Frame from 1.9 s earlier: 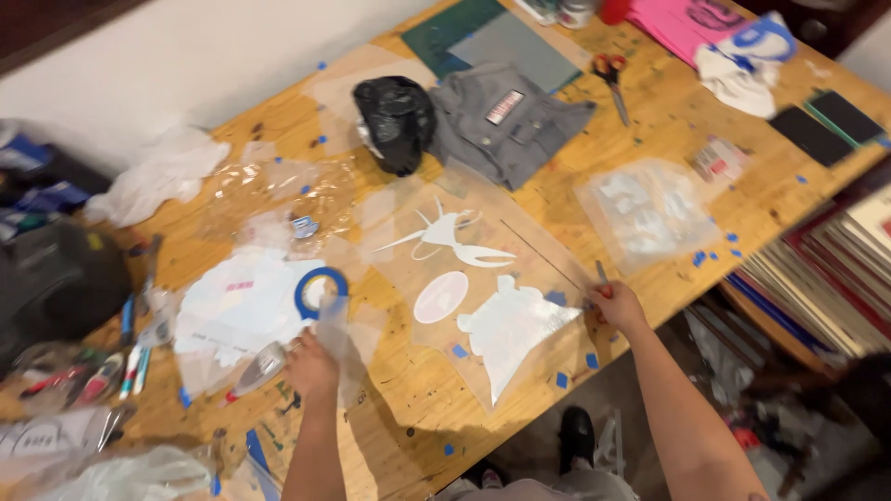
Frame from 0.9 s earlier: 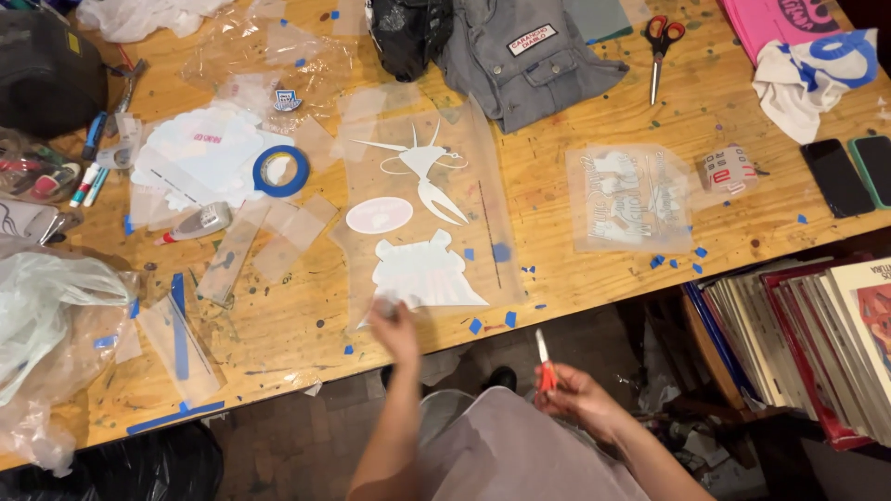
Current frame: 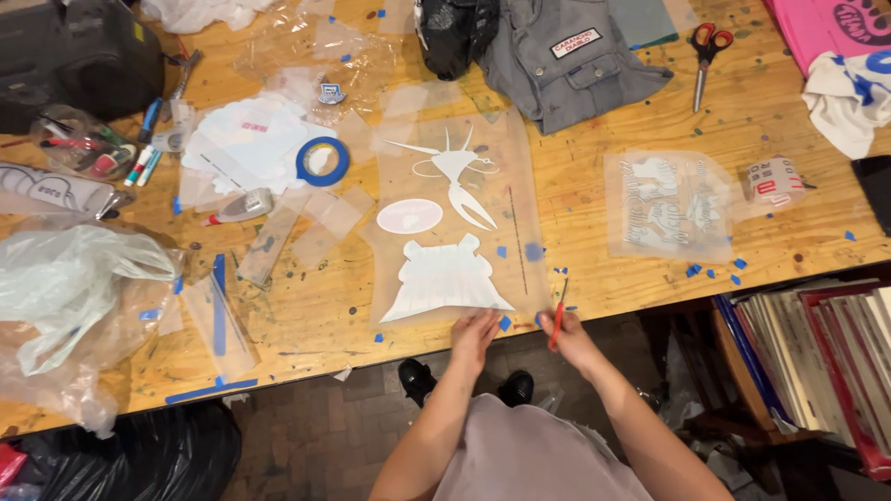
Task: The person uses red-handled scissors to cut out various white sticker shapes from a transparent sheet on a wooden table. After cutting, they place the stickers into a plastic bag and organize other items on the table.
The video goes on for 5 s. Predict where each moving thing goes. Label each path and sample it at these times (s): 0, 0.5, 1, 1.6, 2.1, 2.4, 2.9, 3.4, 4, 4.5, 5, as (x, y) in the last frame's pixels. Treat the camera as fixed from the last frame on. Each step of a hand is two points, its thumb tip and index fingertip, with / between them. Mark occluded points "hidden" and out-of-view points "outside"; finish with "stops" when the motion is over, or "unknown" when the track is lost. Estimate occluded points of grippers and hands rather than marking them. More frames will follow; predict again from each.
small red-handled scissors: (560, 317) (544, 352) (528, 334) (522, 339) (526, 311) (528, 285) (517, 245) (519, 209) (521, 167) (579, 179) (379, 125)
transparent sheet with white spiky claw design: (452, 216) (458, 218) (454, 221) (451, 223) (462, 224) (464, 231) (456, 242) (452, 248) (447, 256) (440, 261) (437, 259)
long transparent offcut with black line: hidden hidden hidden hidden hidden hidden hidden (562, 129) (562, 129) (604, 157) (339, 128)
left hand: (493, 307)/(483, 310) (511, 307)/(503, 308) (515, 310)/(505, 316) (518, 313)/(504, 319) (524, 324)/(509, 327) (526, 329)/(506, 333) (508, 345)/(499, 343) (501, 356)/(487, 359) (481, 373)/(477, 359) (433, 381)/(414, 358) (393, 365)/(372, 335)
right hand: (538, 311)/(537, 321) (526, 361)/(533, 363) (508, 344)/(513, 349) (500, 343)/(508, 347) (510, 311)/(516, 324) (508, 284)/(517, 295) (501, 240)/(510, 253) (503, 205)/(510, 217) (505, 167)/(517, 179) (588, 189)/(583, 176) (395, 140)/(372, 117)

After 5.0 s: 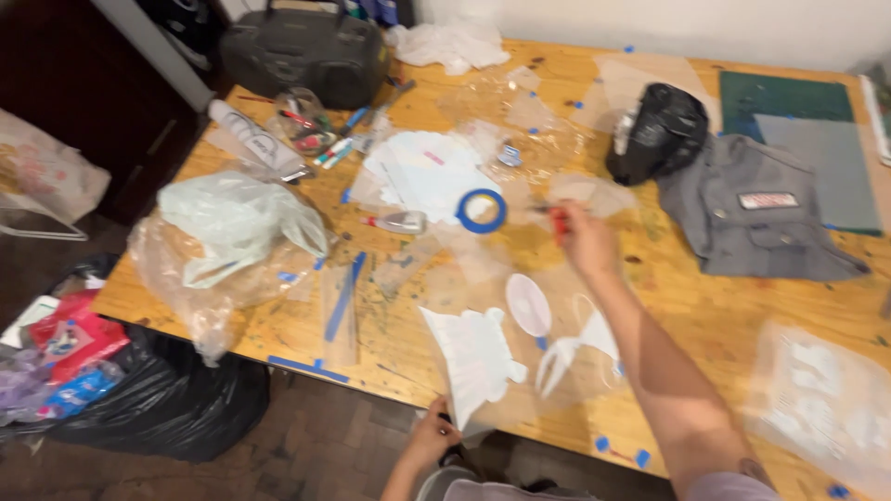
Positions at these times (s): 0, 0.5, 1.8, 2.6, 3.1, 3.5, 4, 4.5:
small red-handled scissors: (557, 218) (555, 263) (521, 447) (531, 435) (533, 431) (538, 425) (538, 407) (542, 365)
transparent sheet with white spiky claw design: (536, 348) (535, 353) (541, 349) (551, 366) (552, 376) (559, 385) (566, 396) (579, 409)
long transparent offcut with black line: (536, 216) (476, 256) stops
left hand: (461, 436)/(452, 396) (443, 422)/(444, 410) (523, 420)/(510, 423) (522, 438)/(499, 424) (518, 445)/(495, 425) (515, 454)/(495, 431) (517, 460)/(499, 437) (513, 462)/(507, 460)
right hand: (565, 237)/(554, 209) (541, 273)/(554, 246) (507, 446)/(507, 449) (519, 430)/(518, 441) (522, 428)/(523, 444) (526, 422)/(529, 438) (526, 402)/(528, 415) (530, 365)/(532, 376)

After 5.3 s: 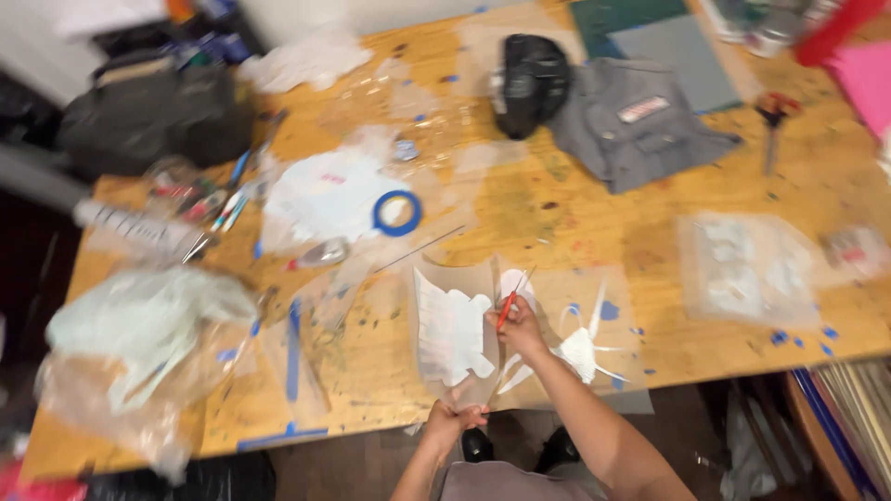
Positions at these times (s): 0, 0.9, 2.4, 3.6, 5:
small red-handled scissors: (510, 302) (810, 261) (648, 321) (595, 424) (602, 419)
transparent sheet with white spiky claw design: (568, 341) (547, 342) (567, 345) (576, 338) (586, 342)
transparent piece with wide white lobed design: (454, 328) (715, 274) (742, 269) stops
left hand: (479, 408)/(473, 378) (565, 408)/(559, 419) (561, 396)/(554, 395) (583, 393)/(575, 397) (588, 397)/(582, 402)
right hand: (485, 313)/(501, 307) (795, 252)/(820, 249) (617, 335)/(634, 320) (572, 424)/(580, 433) (584, 409)/(592, 425)

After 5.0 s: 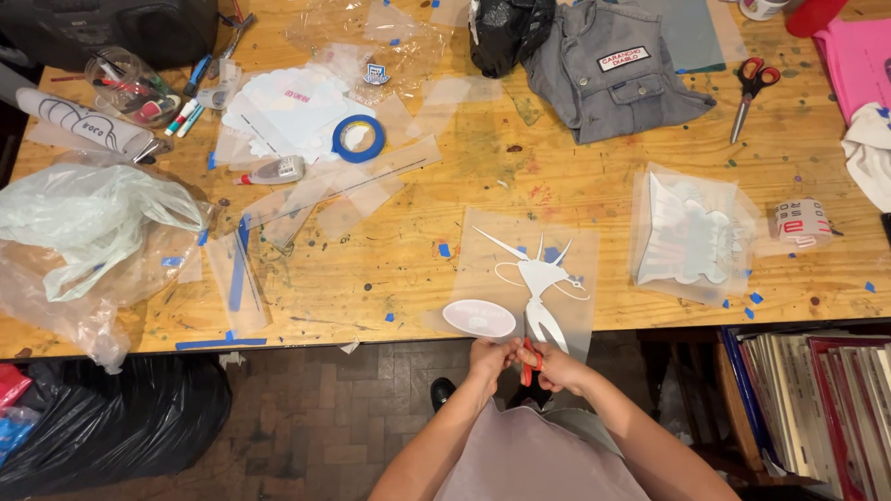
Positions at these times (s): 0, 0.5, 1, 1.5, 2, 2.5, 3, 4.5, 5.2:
small red-handled scissors: (529, 356) (539, 337) (533, 315) (519, 302) (524, 289) (496, 250) (589, 236) (743, 277) (802, 289)
transparent sheet with white spiky claw design: (526, 285) (541, 283) (540, 289) (536, 271) (546, 267) (534, 277) (534, 277) (685, 236) (695, 226)
transparent piece with pink oval sticker: hidden hidden hidden hidden hidden (467, 278) (463, 269) (614, 228) (666, 241)
left hand: (522, 338)/(517, 343) (526, 345)/(517, 346) (518, 348)/(506, 346) (508, 292)/(501, 299) (514, 292)/(512, 299) (507, 285)/(507, 293) (462, 302)/(470, 313) (609, 248)/(598, 256) (644, 261)/(628, 276)
right hand: (513, 345)/(520, 362) (524, 333)/(530, 347) (526, 325)/(534, 333) (507, 305)/(515, 318) (509, 299)/(521, 308) (481, 266)/(495, 266) (575, 250)/(590, 233) (714, 266)/(704, 267) (755, 309)/(772, 302)

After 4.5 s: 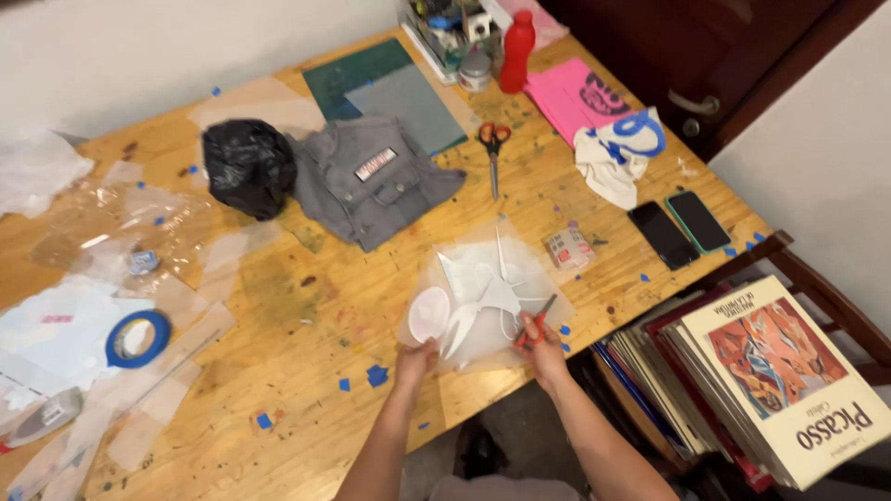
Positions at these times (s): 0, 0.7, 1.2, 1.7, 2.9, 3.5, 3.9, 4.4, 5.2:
small red-handled scissors: (536, 324) (596, 304) (591, 315) stops
transparent piece with pink oval sticker: (429, 315) (479, 306) stops
curled transfer strip with red and grey lettering: (568, 248) (568, 248) (565, 250) (534, 247) (495, 284) stops
transparent sheet with white scalloped design: (53, 341) (53, 341) (53, 341) (53, 341) (53, 341) (53, 341) (63, 345) (109, 338) outside
left hand: (438, 331)/(435, 340) (473, 329)/(469, 346) (391, 421)/(394, 421) (391, 402)/(405, 413) (233, 448)/(242, 443) (53, 399)/(60, 395) (51, 380)/outside (53, 365)/(42, 369) outside
right hand: (523, 314)/(522, 313) (584, 326)/(593, 313) (585, 250)/(576, 226) (542, 243)/(553, 239) (341, 353)/(341, 348) (127, 316)/(111, 307) (175, 268)/(203, 247) (169, 303)/(194, 274) (13, 229)/(14, 215)

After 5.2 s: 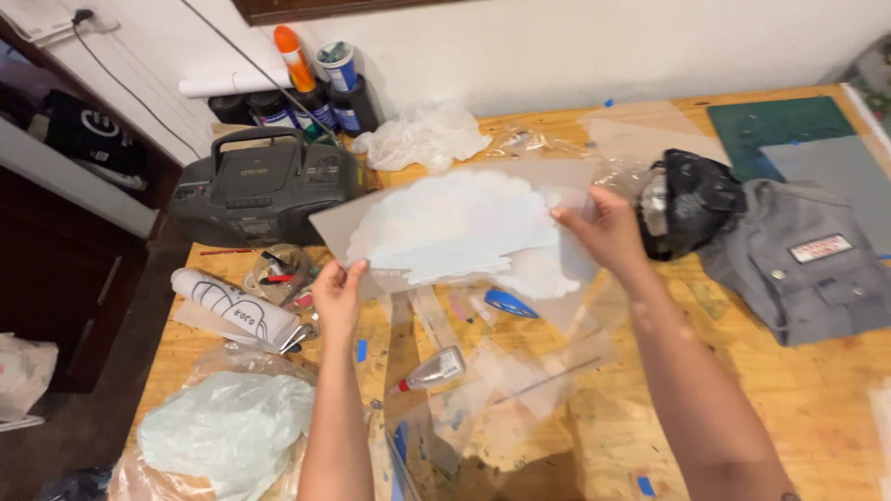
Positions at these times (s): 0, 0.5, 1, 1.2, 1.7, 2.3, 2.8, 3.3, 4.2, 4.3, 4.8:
transparent sheet with white scalloped design: (452, 227) (618, 386) (702, 482) (716, 483) (674, 386) stops
transparent sheet with white scalloped design: (536, 271) (718, 499) (718, 497) (718, 497) hidden hidden hidden hidden hidden hidden hidden
blue tape roll: (511, 302) (511, 302) (511, 302) (511, 302) (511, 302) (516, 275) (536, 323) (483, 276) stops
long frosted film strip: (434, 317) (434, 317) (434, 317) (434, 317) (434, 317) (434, 317) (419, 300) (324, 340) stops
pile of small white sticker cutouts: hidden (472, 255) (472, 255) (472, 255) (472, 255) (472, 255) (472, 255) (468, 254) (456, 275) stops
left hand: (361, 264)/(357, 265) (521, 359)/(508, 369) (610, 447)/(599, 432) (621, 439)/(609, 427) (563, 415)/(556, 406) (420, 331)/(418, 322) (421, 289)/(402, 282) (382, 308)/(353, 289) (432, 302)/(413, 278) (438, 296)/(421, 273) (462, 318)/(445, 266)
right hand: (553, 215)/(563, 204) (752, 413)/(750, 396) (795, 458)/(797, 428) (818, 491)/(816, 465) (722, 480)/(715, 462) (523, 309)/(517, 290) (585, 394)/(573, 380) (485, 267)/(507, 234) (471, 270)/(497, 231) (469, 278)/(495, 239) (448, 279)/(457, 253)

